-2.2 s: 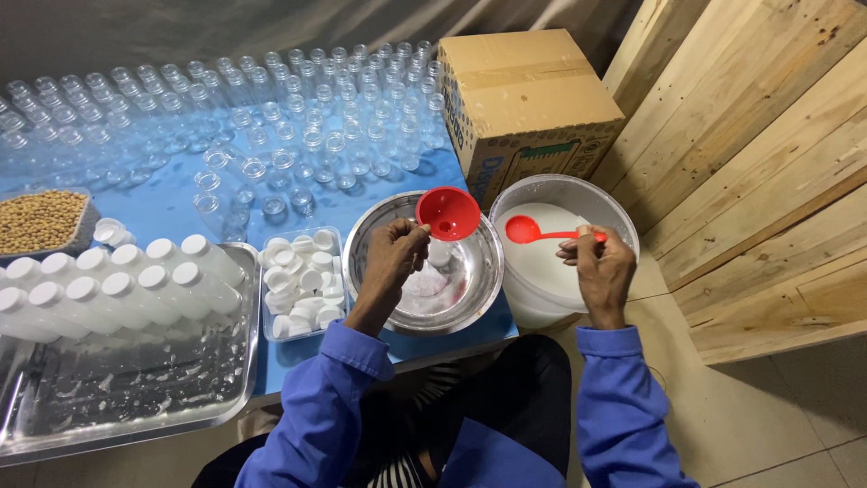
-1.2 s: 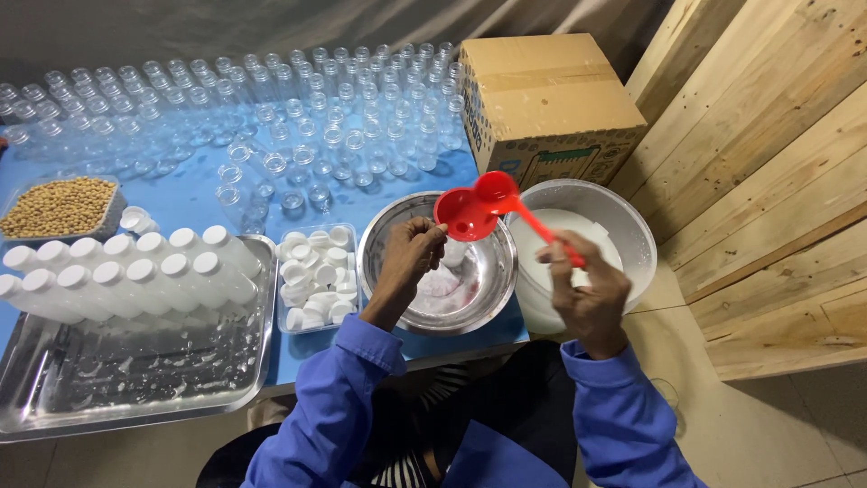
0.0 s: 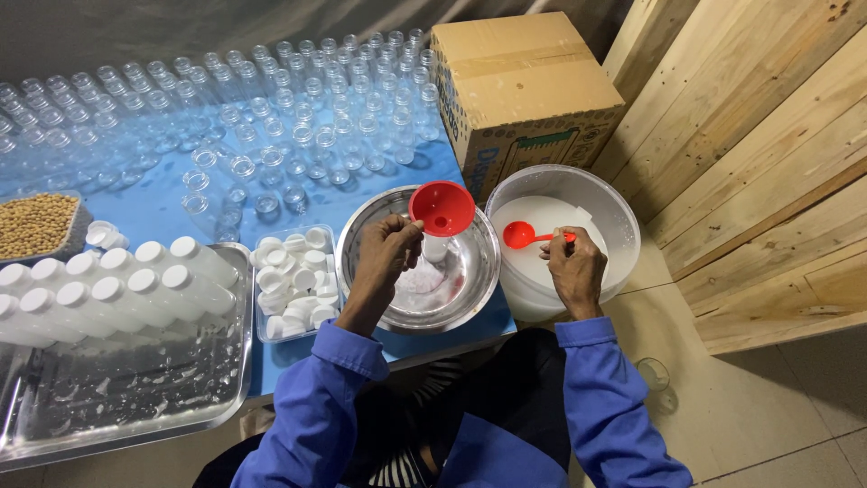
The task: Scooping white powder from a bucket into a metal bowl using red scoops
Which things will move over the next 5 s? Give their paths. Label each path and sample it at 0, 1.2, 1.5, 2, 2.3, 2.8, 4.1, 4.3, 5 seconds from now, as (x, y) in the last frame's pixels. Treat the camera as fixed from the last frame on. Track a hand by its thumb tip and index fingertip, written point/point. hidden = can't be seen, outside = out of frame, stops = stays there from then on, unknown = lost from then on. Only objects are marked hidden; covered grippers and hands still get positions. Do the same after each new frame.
red plastic ladle: (532, 237) (501, 195) (461, 221) (533, 215) (534, 235) (532, 235) (502, 197) (467, 202) (539, 223)
right hand: (557, 233)/(552, 235) (562, 202)/(553, 198) (478, 249)/(474, 239) (580, 223)/(572, 220) (560, 230)/(554, 230) (554, 229)/(550, 231) (576, 194)/(562, 195) (502, 228)/(498, 215) (579, 223)/(571, 221)

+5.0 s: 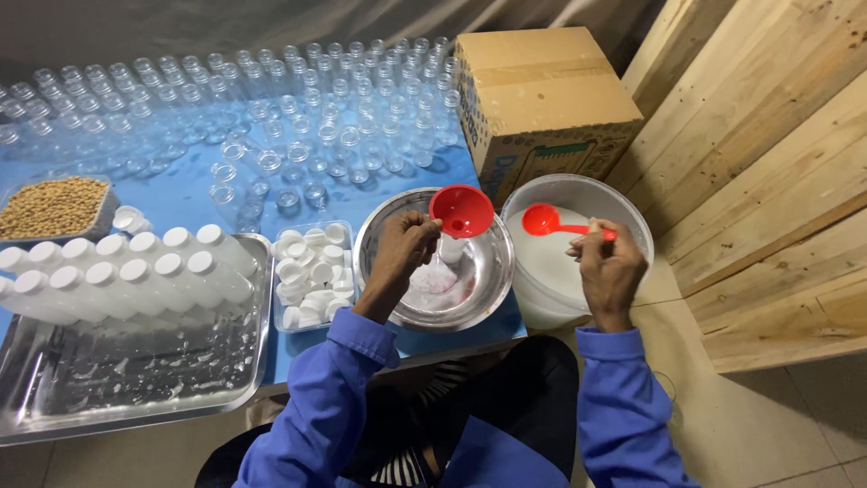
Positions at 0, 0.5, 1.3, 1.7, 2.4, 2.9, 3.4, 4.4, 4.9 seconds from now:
red plastic ladle: (557, 226) (551, 239) (551, 234) (544, 200) (540, 203) (552, 237) (548, 238) (528, 197) (489, 208)
right hand: (596, 228)/(588, 225) (569, 235)/(567, 236) (588, 233)/(579, 235) (602, 210)/(591, 209) (590, 232)/(581, 222) (572, 234)/(569, 234) (567, 232)/(566, 234) (592, 201)/(582, 200) (512, 242)/(507, 232)

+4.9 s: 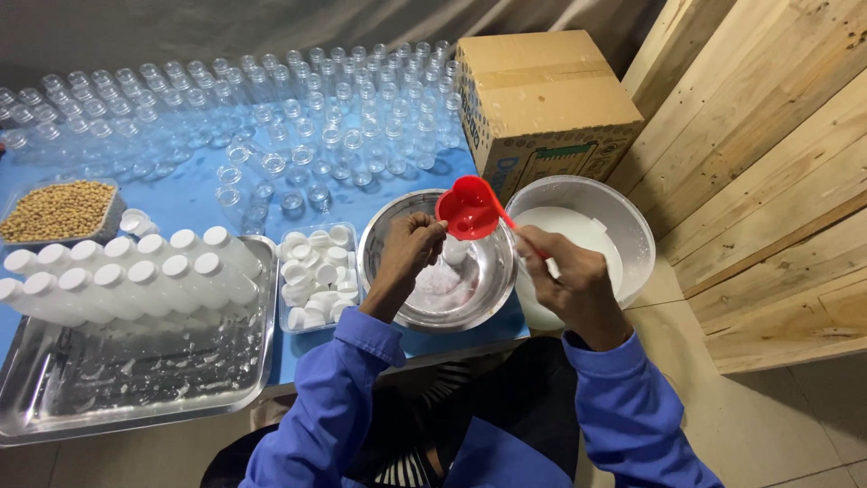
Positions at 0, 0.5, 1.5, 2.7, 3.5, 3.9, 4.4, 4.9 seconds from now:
red plastic ladle: (494, 209) (551, 236) (546, 239) (488, 220) (552, 236) (550, 238) (550, 238) (553, 231)
right hand: (517, 242)/(512, 232) (579, 232)/(574, 233) (566, 232)/(565, 237) (499, 247)/(497, 234) (574, 232)/(572, 235) (568, 232)/(566, 234) (571, 233)/(568, 234) (582, 233)/(577, 233)

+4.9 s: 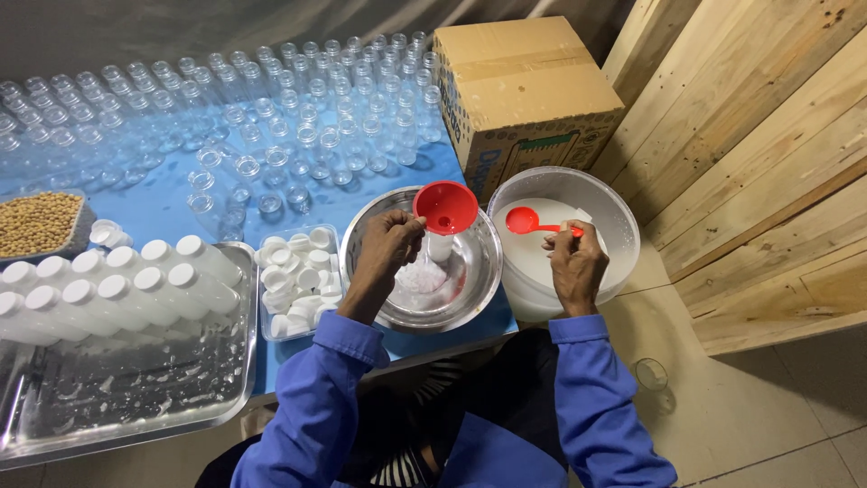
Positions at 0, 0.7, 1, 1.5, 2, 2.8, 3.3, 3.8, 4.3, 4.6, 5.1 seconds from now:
red plastic ladle: (536, 225) (478, 195) (474, 189) (537, 233) (533, 236) (540, 217) (478, 204) (540, 226) (534, 236) stops
right hand: (566, 227)/(561, 226) (509, 225)/(506, 210) (507, 237)/(502, 221) (566, 227)/(559, 228) (556, 231)/(553, 231) (587, 213)/(579, 215) (497, 237)/(495, 223) (577, 224)/(571, 222) (559, 233)/(555, 233) (558, 232)/(554, 234) (570, 231)/(565, 231)

